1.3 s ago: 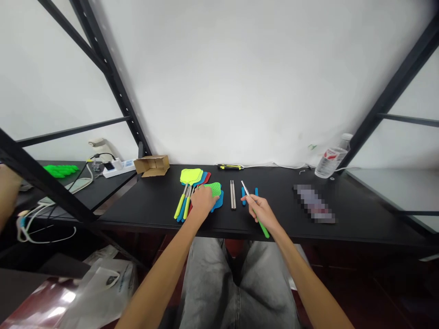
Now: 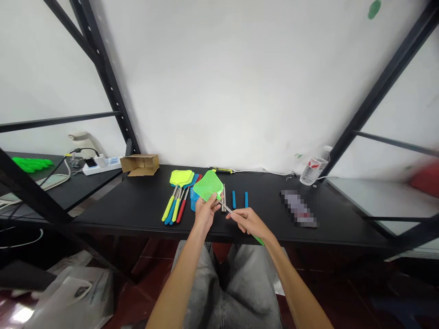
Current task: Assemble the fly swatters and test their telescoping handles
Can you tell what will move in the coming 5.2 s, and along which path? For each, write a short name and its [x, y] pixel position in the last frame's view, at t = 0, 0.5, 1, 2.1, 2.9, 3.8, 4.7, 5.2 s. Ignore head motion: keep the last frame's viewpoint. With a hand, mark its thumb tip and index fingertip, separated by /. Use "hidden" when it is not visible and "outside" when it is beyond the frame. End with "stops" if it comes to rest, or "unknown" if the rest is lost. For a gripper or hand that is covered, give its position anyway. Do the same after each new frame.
green swatter head: [208, 186] [208, 185] [211, 186] [215, 178] [232, 169] [186, 177] stops
green-handled telescoping rod: [243, 224] [243, 224] [244, 223] [242, 219] [245, 212] [182, 207] stops
blue swatter head: [194, 196] [194, 196] [194, 196] [194, 196] [194, 196] [194, 196] [212, 192] [211, 192]
left hand: [217, 194]/[216, 192] [217, 194]/[216, 192] [223, 197]/[221, 197] [223, 184]/[222, 189] [242, 196]/[244, 201] [186, 192]/[182, 196] [210, 203]/[208, 201] [210, 203]/[209, 202]
right hand: [232, 214]/[226, 219] [233, 213]/[227, 217] [234, 212]/[229, 218] [234, 206]/[227, 210] [242, 201]/[237, 210] [240, 201]/[232, 207] [233, 204]/[230, 208] [222, 205]/[224, 202]

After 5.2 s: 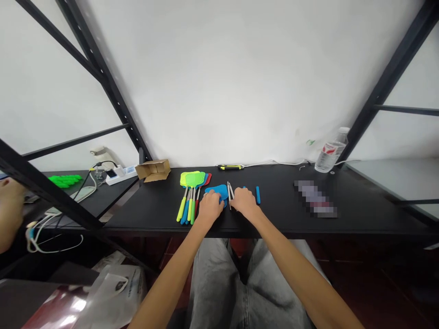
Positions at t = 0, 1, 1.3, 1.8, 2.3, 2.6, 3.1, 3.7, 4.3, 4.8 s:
metal telescoping rod: [232, 193] [247, 187] [259, 183] [273, 197] [268, 195] [259, 195] stops
blue handle grip: [245, 193] [245, 196] [245, 196] [238, 203] [242, 206] [238, 205] [240, 205] stops
left hand: [222, 201]/[221, 200] [246, 205]/[244, 192] [241, 204]/[244, 196] [230, 210]/[236, 207] [233, 212]/[239, 210] [231, 211]/[236, 213] [233, 211]/[239, 206] [236, 210]/[240, 209] stops
right hand: [234, 202]/[235, 199] [246, 194]/[245, 202] [254, 191]/[250, 202] [260, 191]/[253, 197] [252, 195]/[245, 200] [259, 192]/[251, 194] [254, 194]/[251, 201] [256, 193]/[252, 194] [252, 193]/[252, 199] [257, 191]/[252, 194]

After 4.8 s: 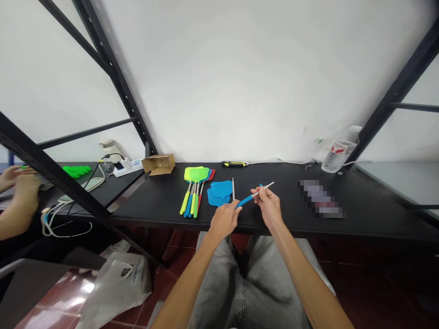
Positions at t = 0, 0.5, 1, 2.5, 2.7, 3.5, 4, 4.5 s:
blue swatter head: [222, 188] [225, 186] [224, 183] [229, 178] [231, 178] [231, 176] [214, 174] [221, 166]
metal telescoping rod: [263, 188] [267, 189] [263, 192] [249, 203] [250, 203] [249, 200] [238, 195] [241, 190]
blue handle grip: [245, 200] [268, 217] [269, 222] [270, 230] [270, 230] [267, 224] [262, 218] [256, 212]
left hand: [239, 207]/[240, 206] [229, 195]/[227, 192] [218, 191]/[218, 192] [238, 189]/[232, 190] [240, 189]/[234, 191] [238, 188]/[232, 190] [225, 184]/[221, 187] [235, 187]/[233, 189]
right hand: [260, 187]/[255, 190] [267, 186]/[259, 189] [262, 187]/[254, 191] [246, 200]/[240, 205] [247, 199]/[242, 206] [248, 198]/[240, 203] [246, 203]/[241, 208] [249, 199]/[242, 203]

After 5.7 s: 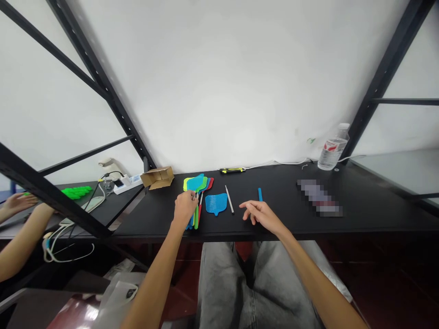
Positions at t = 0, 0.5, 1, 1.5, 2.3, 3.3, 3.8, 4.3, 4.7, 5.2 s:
metal telescoping rod: [229, 199] [229, 199] [227, 192] [240, 185] [223, 195] [231, 202] [234, 201] [237, 199] [240, 201] [236, 203]
blue handle grip: [190, 224] [190, 225] [194, 215] stops
blue handle grip: [260, 195] [260, 195] [260, 198] [260, 200] [257, 203] stops
left hand: [194, 198]/[196, 196] [198, 197]/[197, 195] [243, 201]/[236, 203] [242, 194]/[242, 198] [240, 195]/[236, 196] [238, 195]/[240, 197] [234, 194]/[237, 196] [233, 193]/[237, 193] [234, 194]/[238, 196] [236, 194]/[241, 196]
right hand: [247, 204]/[240, 208] [246, 205]/[240, 209] [259, 192]/[264, 195] [263, 200]/[257, 199] [257, 204]/[251, 201] [257, 204]/[255, 204] [257, 205]/[253, 205] [257, 205]/[253, 204] [256, 205]/[252, 208] [256, 207]/[252, 203]

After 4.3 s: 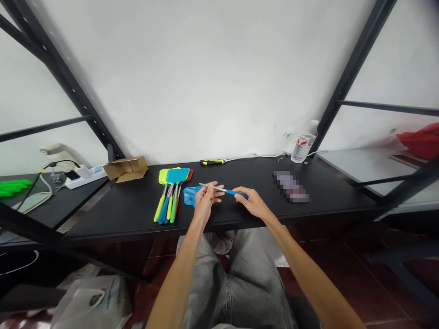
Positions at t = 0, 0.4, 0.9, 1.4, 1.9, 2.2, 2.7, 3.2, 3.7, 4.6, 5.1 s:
blue swatter head: [191, 196] [191, 196] [191, 196] [191, 196] [200, 192] [227, 213] [203, 169] [193, 175] stops
metal telescoping rod: [213, 187] [216, 189] [215, 190] [216, 193] [229, 174] [231, 172] [230, 174] [219, 193] [219, 193] [220, 190] [221, 191]
blue handle grip: [237, 195] [238, 195] [237, 195] [237, 198] [242, 188] [243, 186] [241, 188] [238, 198] stops
left hand: [212, 184]/[216, 185] [213, 185]/[217, 187] [215, 185]/[220, 187] [218, 188]/[223, 191] [213, 196]/[203, 195] [227, 228]/[228, 213] [209, 176]/[206, 179] [202, 177]/[201, 179] [202, 178]/[199, 179] [201, 178]/[201, 178] [205, 178]/[206, 178]
right hand: [235, 195]/[232, 195] [235, 195]/[231, 199] [234, 198]/[231, 194] [234, 197]/[230, 201] [242, 187]/[237, 189] [243, 187]/[238, 188] [242, 188]/[238, 192] [233, 198]/[234, 203] stops

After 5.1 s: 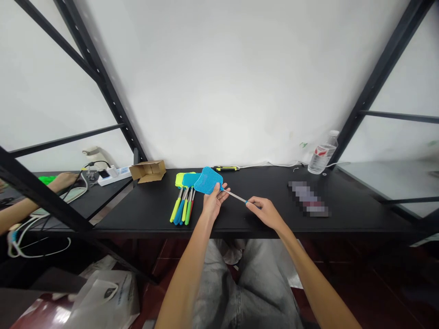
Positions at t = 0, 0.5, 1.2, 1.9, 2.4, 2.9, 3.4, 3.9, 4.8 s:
blue swatter head: [209, 180] [212, 180] [207, 178] [211, 173] [207, 174] [205, 176] [200, 176] [193, 174] [174, 165]
metal telescoping rod: [236, 196] [239, 196] [229, 192] [234, 190] [228, 194] [230, 197] [232, 192] [230, 190] [227, 187]
blue handle grip: [254, 205] [256, 204] [241, 200] [249, 199] hidden hidden hidden hidden hidden
left hand: [220, 183]/[221, 183] [223, 184]/[224, 183] [218, 181]/[223, 184] [224, 185]/[227, 187] [221, 181]/[223, 186] [220, 182]/[222, 186] [215, 178]/[217, 182] [207, 177]/[211, 180] unknown
right hand: [248, 203]/[247, 208] [248, 203]/[246, 207] [240, 198]/[237, 198] [242, 196]/[239, 199] [235, 198]/[233, 206] [242, 202]/[238, 210] [249, 200]/[246, 202] [253, 198]/[249, 200] [267, 202]/[264, 205]

